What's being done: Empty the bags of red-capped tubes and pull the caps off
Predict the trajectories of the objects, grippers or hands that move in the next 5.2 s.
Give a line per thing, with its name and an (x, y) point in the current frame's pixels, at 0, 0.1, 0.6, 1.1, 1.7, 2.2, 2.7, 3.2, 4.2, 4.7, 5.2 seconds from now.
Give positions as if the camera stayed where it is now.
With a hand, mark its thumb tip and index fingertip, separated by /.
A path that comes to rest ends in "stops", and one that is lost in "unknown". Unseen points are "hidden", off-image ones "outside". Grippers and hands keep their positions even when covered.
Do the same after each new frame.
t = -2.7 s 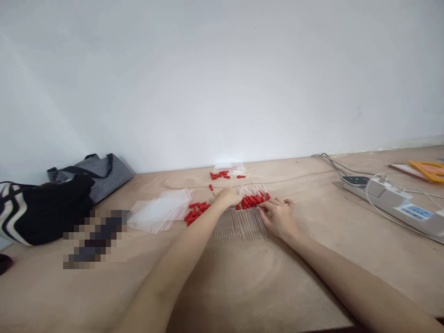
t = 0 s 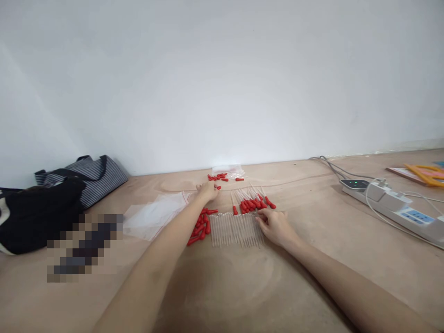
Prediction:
red cap: (218, 188) (221, 191) (222, 196) (220, 201) (217, 209) stops
clear tube: (232, 200) (232, 200) (232, 200) (231, 210) (230, 225) (234, 228) (238, 212) (239, 222) hidden hidden hidden
red cap: (234, 210) (234, 210) (234, 210) (229, 216) (221, 227) (225, 231) (195, 208) (203, 199) hidden hidden hidden
left hand: (218, 192)/(218, 190) (218, 195)/(219, 193) (229, 203)/(225, 204) unknown
right hand: (260, 218)/(256, 218) (259, 217)/(256, 217) (261, 213)/(257, 216) (260, 212)/(257, 215) (231, 224)/(226, 223) (232, 230)/(232, 234) (244, 216)/(238, 218) (239, 220)/(239, 217) (263, 201)/(260, 202) (235, 222)/(227, 216) (235, 227)/(231, 232)

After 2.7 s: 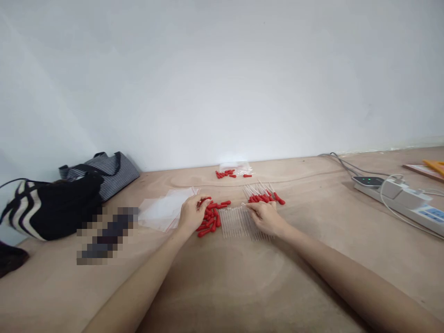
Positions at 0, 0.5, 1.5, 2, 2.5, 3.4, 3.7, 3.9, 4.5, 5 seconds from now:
clear tube: (246, 206) (246, 216) hidden hidden hidden hidden hidden hidden hidden hidden
red cap: (206, 201) (212, 194) hidden hidden hidden hidden hidden hidden hidden hidden
clear tube: hidden hidden hidden (242, 216) (240, 223) (249, 209) (249, 213) hidden hidden hidden
red cap: hidden hidden hidden (233, 222) (233, 225) (187, 212) (189, 214) stops
left hand: (207, 200)/(209, 199) (215, 198)/(215, 197) (252, 198)/(247, 203) (228, 223)/(228, 225) (231, 223)/(232, 224) (193, 210)/(191, 210) (192, 209)/(191, 215) (190, 208)/(190, 215) (207, 208)/(208, 212) (239, 205)/(241, 212)
right hand: (252, 210)/(246, 212) (247, 214)/(247, 212) (271, 196)/(268, 197) (244, 216)/(235, 210) (244, 220)/(240, 225) (251, 208)/(249, 207) (251, 211)/(248, 208) (254, 204)/(252, 202) (255, 197)/(258, 202) (237, 221)/(237, 217)

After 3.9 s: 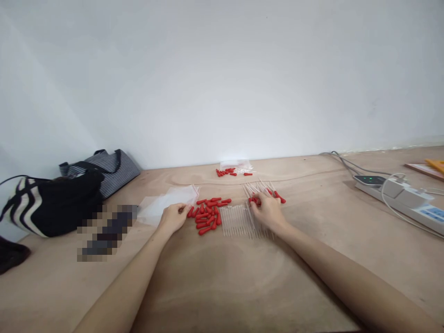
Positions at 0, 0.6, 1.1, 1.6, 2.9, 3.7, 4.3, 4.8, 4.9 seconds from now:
clear tube: hidden hidden (237, 191) (240, 220) (253, 216) hidden hidden hidden hidden
red cap: hidden hidden (236, 213) (232, 221) (187, 212) hidden hidden hidden hidden
clear tube: hidden hidden (240, 193) (240, 193) (240, 193) (239, 207) (238, 220) stops
red cap: hidden hidden (243, 202) (243, 202) (243, 202) (244, 204) (230, 220) stops
left hand: (190, 205)/(190, 213) (207, 206)/(209, 209) (240, 203)/(242, 210) (233, 220)/(232, 221) (194, 211)/(187, 215) (249, 199)/(242, 201) (231, 220)/(228, 221) (232, 221)/(229, 223) (227, 218)/(226, 220)
right hand: (255, 202)/(253, 200) (255, 196)/(259, 200) (238, 219)/(237, 215) (241, 218)/(237, 221) (252, 206)/(251, 204) (263, 199)/(260, 198) (242, 219)/(232, 217) (240, 221)/(238, 225) (242, 218)/(241, 222)

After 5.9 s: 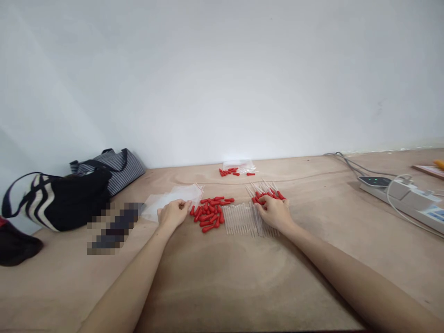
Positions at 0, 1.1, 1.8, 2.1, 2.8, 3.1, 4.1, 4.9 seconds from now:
clear tube: hidden hidden hidden (244, 186) (247, 216) (245, 216) (244, 202) hidden
red cap: hidden hidden (273, 193) (246, 199) (240, 216) (239, 215) (186, 209) (189, 205)
left hand: (190, 201)/(188, 209) (255, 197)/(248, 197) (248, 204)/(247, 199) (246, 202)/(251, 204) (240, 217)/(238, 219) (233, 214)/(237, 218) (188, 204)/(185, 210) (196, 202)/(192, 207)
right hand: (258, 203)/(258, 204) (267, 196)/(271, 198) (271, 190)/(268, 191) (249, 208)/(248, 206) (250, 214)/(244, 218) (243, 215)/(243, 221) (246, 208)/(244, 202) (270, 201)/(279, 203)

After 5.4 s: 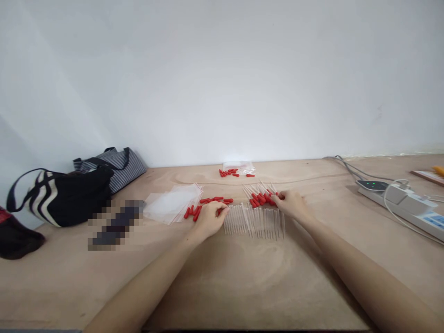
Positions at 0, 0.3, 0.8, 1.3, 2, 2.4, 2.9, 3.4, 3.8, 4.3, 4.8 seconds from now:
clear tube: (271, 189) (243, 189) (236, 216) (239, 221) (256, 208) hidden hidden hidden hidden hidden hidden
red cap: (279, 196) (250, 199) (228, 218) (233, 222) (190, 209) (187, 211) hidden hidden hidden hidden hidden
clear tube: hidden hidden hidden hidden hidden hidden hidden hidden hidden (269, 182) (239, 184)
red cap: hidden hidden hidden hidden hidden hidden (285, 197) (285, 196) (282, 194) (277, 189) (246, 197)
left hand: (228, 208)/(229, 214) (253, 202)/(256, 210) (230, 218)/(229, 218) (226, 219)/(229, 220) (194, 212)/(188, 212) (192, 207)/(184, 213) (220, 217)/(219, 217) (289, 271)/(301, 249) (280, 231)/(285, 219) (279, 225)/(278, 219) (249, 195)/(252, 202)
right hand: (273, 196)/(277, 206) (255, 203)/(255, 213) (242, 219)/(232, 216) (242, 221)/(239, 225) (257, 207)/(255, 206) (261, 202)/(259, 201) (278, 199)/(282, 200) (278, 200)/(278, 200) (276, 195)/(274, 195) (280, 190)/(276, 188) (254, 203)/(252, 201)

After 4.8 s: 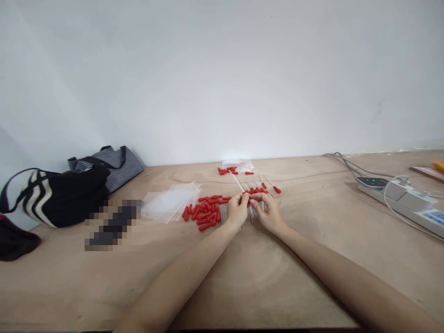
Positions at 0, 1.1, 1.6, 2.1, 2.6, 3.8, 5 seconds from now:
clear tube: (237, 182) (237, 213) (239, 218) (262, 196) (254, 205) hidden hidden
red cap: (245, 195) (223, 215) (232, 219) (191, 197) (189, 198) hidden hidden
clear tube: hidden hidden hidden hidden hidden (264, 171) (243, 220)
red cap: hidden hidden hidden hidden hidden (270, 188) (237, 221)
left hand: (247, 193)/(251, 200) (224, 218)/(227, 214) (232, 219)/(233, 218) (197, 197)/(200, 197) (188, 201)/(188, 197) (214, 207)/(217, 208) (233, 220)/(233, 223)
right hand: (253, 201)/(251, 200) (274, 194)/(271, 200) (246, 218)/(239, 219) (262, 198)/(260, 202) (256, 203)/(253, 201) (267, 183)/(267, 189) (245, 218)/(242, 223)

